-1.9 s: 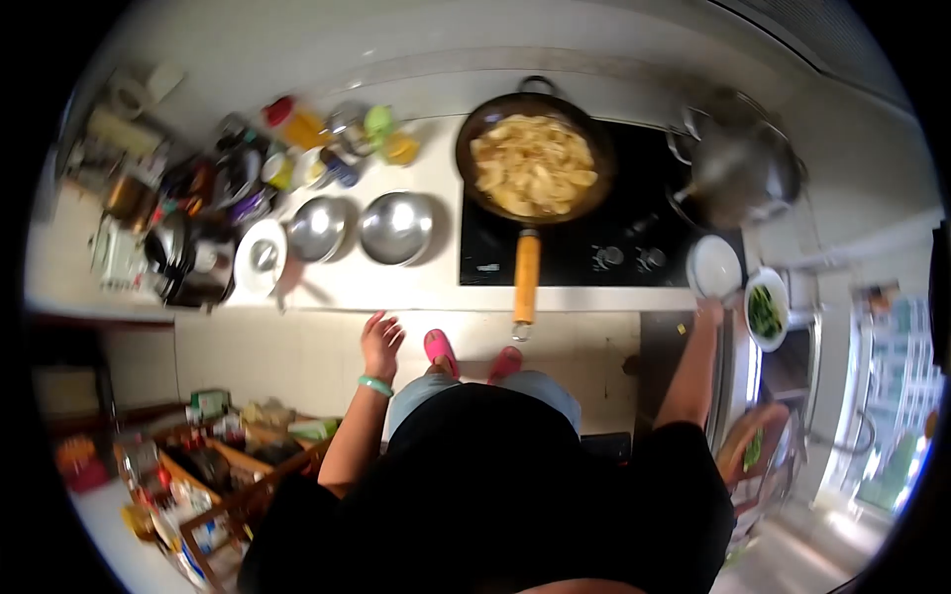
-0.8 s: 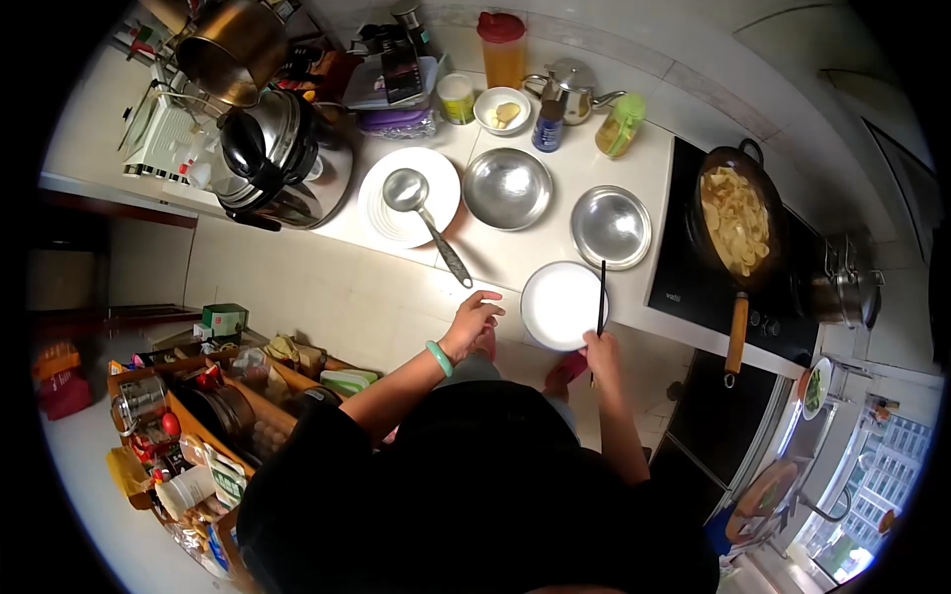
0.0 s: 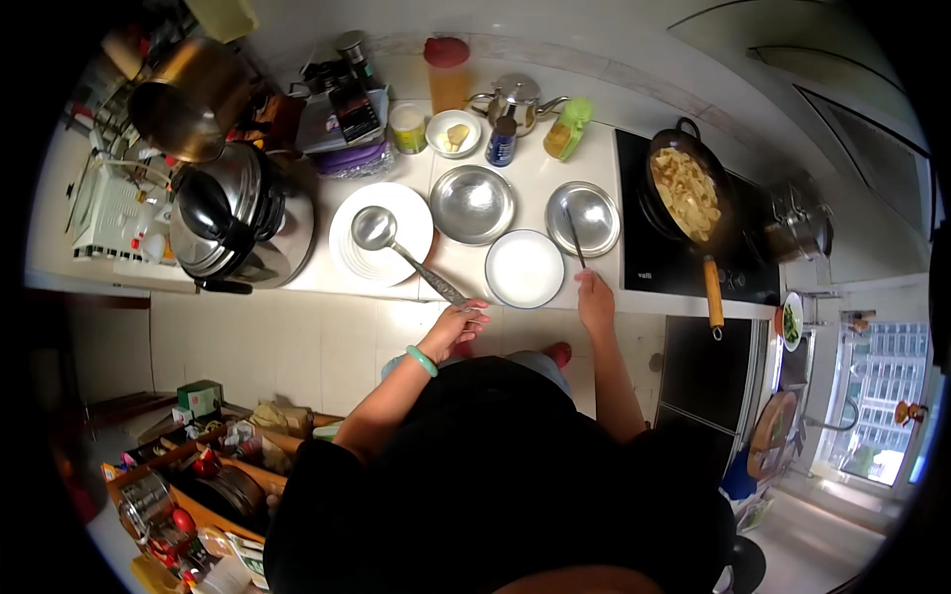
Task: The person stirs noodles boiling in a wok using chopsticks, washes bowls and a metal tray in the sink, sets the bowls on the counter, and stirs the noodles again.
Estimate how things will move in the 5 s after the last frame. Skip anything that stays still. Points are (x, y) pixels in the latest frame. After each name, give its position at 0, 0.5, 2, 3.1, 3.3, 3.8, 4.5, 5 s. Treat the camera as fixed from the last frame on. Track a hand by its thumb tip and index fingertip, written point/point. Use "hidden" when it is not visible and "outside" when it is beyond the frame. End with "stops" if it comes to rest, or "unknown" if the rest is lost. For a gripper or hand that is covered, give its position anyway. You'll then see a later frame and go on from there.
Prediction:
pair of dark chopsticks: (581, 260) (585, 290) (718, 208) (746, 220) (736, 241) (718, 178) (748, 199) (726, 213)
left hand: (476, 312)/(485, 307) (570, 291)/(577, 284) (659, 254)/(661, 243) (667, 276)/(663, 263) (670, 272)/(665, 260) (671, 281)/(666, 267) (675, 283)/(671, 269) unknown
right hand: (586, 272)/(580, 276) (586, 303)/(574, 306) (718, 213)/(714, 207) (754, 225)/(745, 219) (737, 245)/(731, 240) (724, 175)/(715, 171) (751, 196)/(748, 192) (730, 212)/(724, 208)

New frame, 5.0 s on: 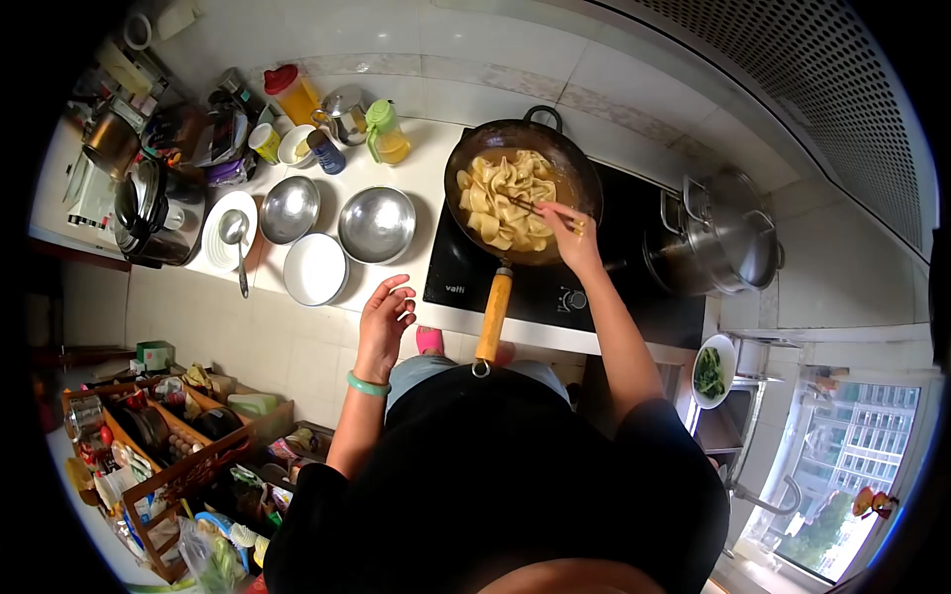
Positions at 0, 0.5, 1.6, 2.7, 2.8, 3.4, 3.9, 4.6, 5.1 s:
pair of dark chopsticks: (542, 212) (592, 219) (569, 242) (562, 217) (587, 214) (569, 219) (559, 187) (558, 209) (602, 212)
right hand: (547, 211)/(542, 206) (595, 210)/(589, 208) (566, 240)/(562, 232) (569, 216)/(565, 212) (594, 210)/(588, 207) (576, 210)/(570, 209) (563, 187)/(560, 182) (555, 205)/(552, 201) (605, 199)/(599, 200)

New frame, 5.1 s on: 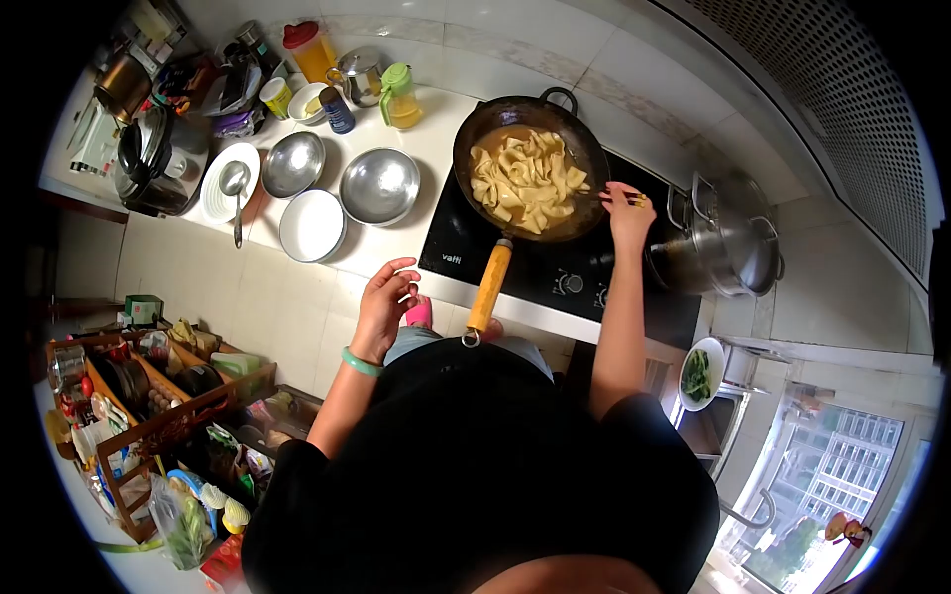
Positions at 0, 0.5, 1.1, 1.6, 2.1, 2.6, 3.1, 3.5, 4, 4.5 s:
pair of dark chopsticks: (609, 196) (553, 191) (567, 210) (562, 195) (553, 206) (579, 206) (574, 197) (611, 204) (586, 138) (569, 175)
right hand: (614, 184)/(608, 185) (566, 182)/(560, 180) (575, 206)/(570, 204) (568, 191)/(564, 189) (558, 206)/(553, 202) (586, 203)/(582, 199) (572, 190)/(570, 187) (608, 193)/(604, 190) (583, 137)/(582, 135) (570, 170)/(569, 169)

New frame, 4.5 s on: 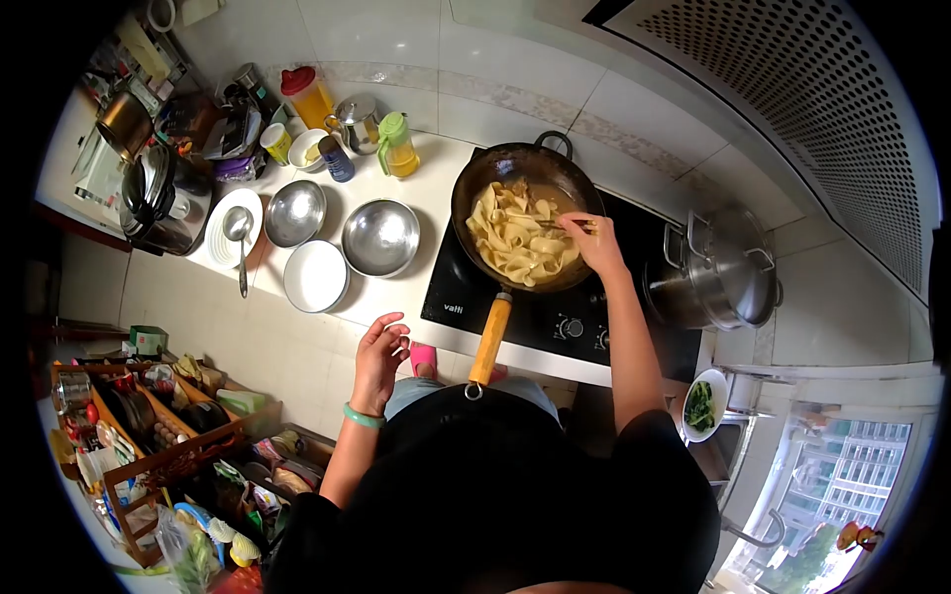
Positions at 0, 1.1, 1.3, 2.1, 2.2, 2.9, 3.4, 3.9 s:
pair of dark chopsticks: (565, 224) (541, 243) (566, 221) (606, 202) (599, 204) (589, 250) (585, 252) (576, 262)
wide flat noodles: (520, 233) (526, 215) (535, 217) (523, 222) (525, 220) (517, 229) (524, 217) (523, 214)
right hand: (565, 220)/(565, 218) (539, 243)/(534, 232) (569, 221)/(567, 213) (606, 195)/(603, 193) (593, 198)/(592, 196) (585, 241)/(580, 240) (591, 247)/(586, 245) (566, 260)/(564, 253)

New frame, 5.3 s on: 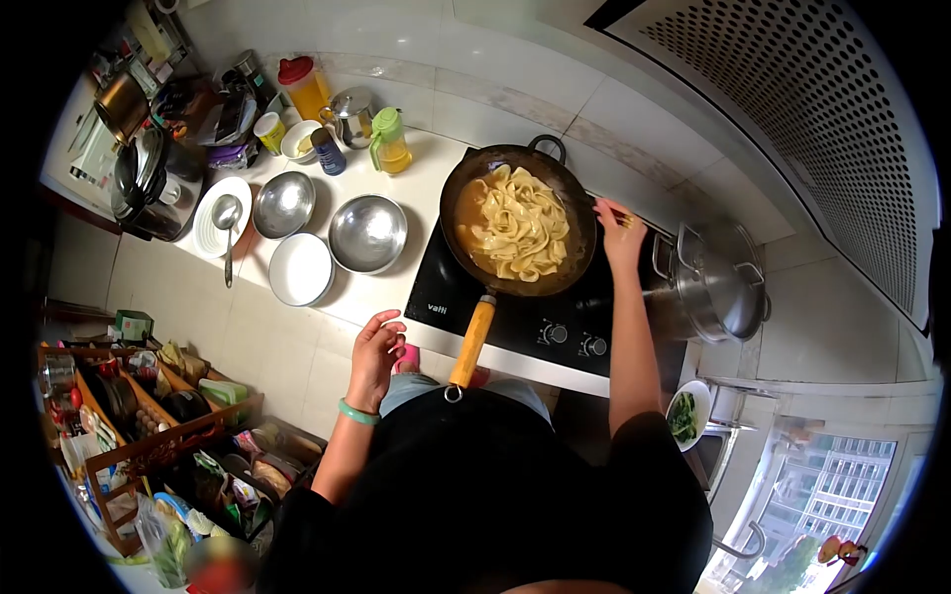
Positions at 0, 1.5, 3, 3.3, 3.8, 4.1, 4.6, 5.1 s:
pair of dark chopsticks: (606, 212) (547, 223) (563, 243) (593, 255) (582, 243) (538, 243) (584, 273) (568, 287)
wide flat noodles: (517, 223) (490, 225) (519, 234) (528, 235) (513, 227) (498, 227) (512, 230) (509, 234)
right hand: (602, 204)/(601, 202) (561, 215)/(556, 214) (564, 237)/(563, 233) (604, 243)/(598, 242) (586, 234)/(581, 232) (543, 235)/(539, 234) (593, 271)/(591, 266) (580, 285)/(577, 279)

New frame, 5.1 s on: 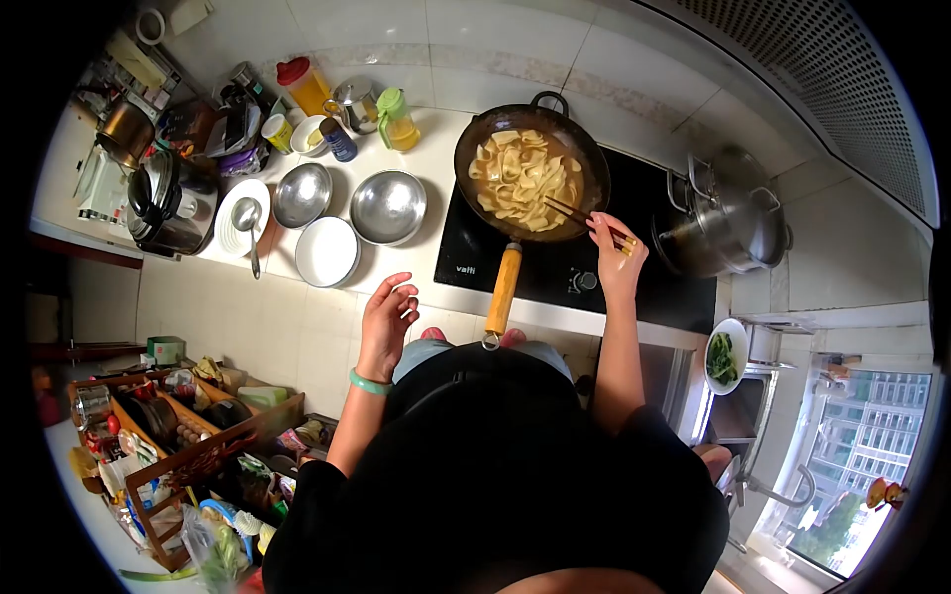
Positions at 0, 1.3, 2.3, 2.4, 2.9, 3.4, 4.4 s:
pair of dark chopsticks: (588, 223) (558, 172) (586, 192) (588, 173) (553, 194) (590, 194) (553, 183)
right hand: (599, 219)/(596, 214) (566, 168)/(565, 167) (597, 184)/(592, 183) (595, 168)/(592, 168) (563, 187)/(562, 186) (601, 186)/(597, 184) (581, 177)/(574, 174)

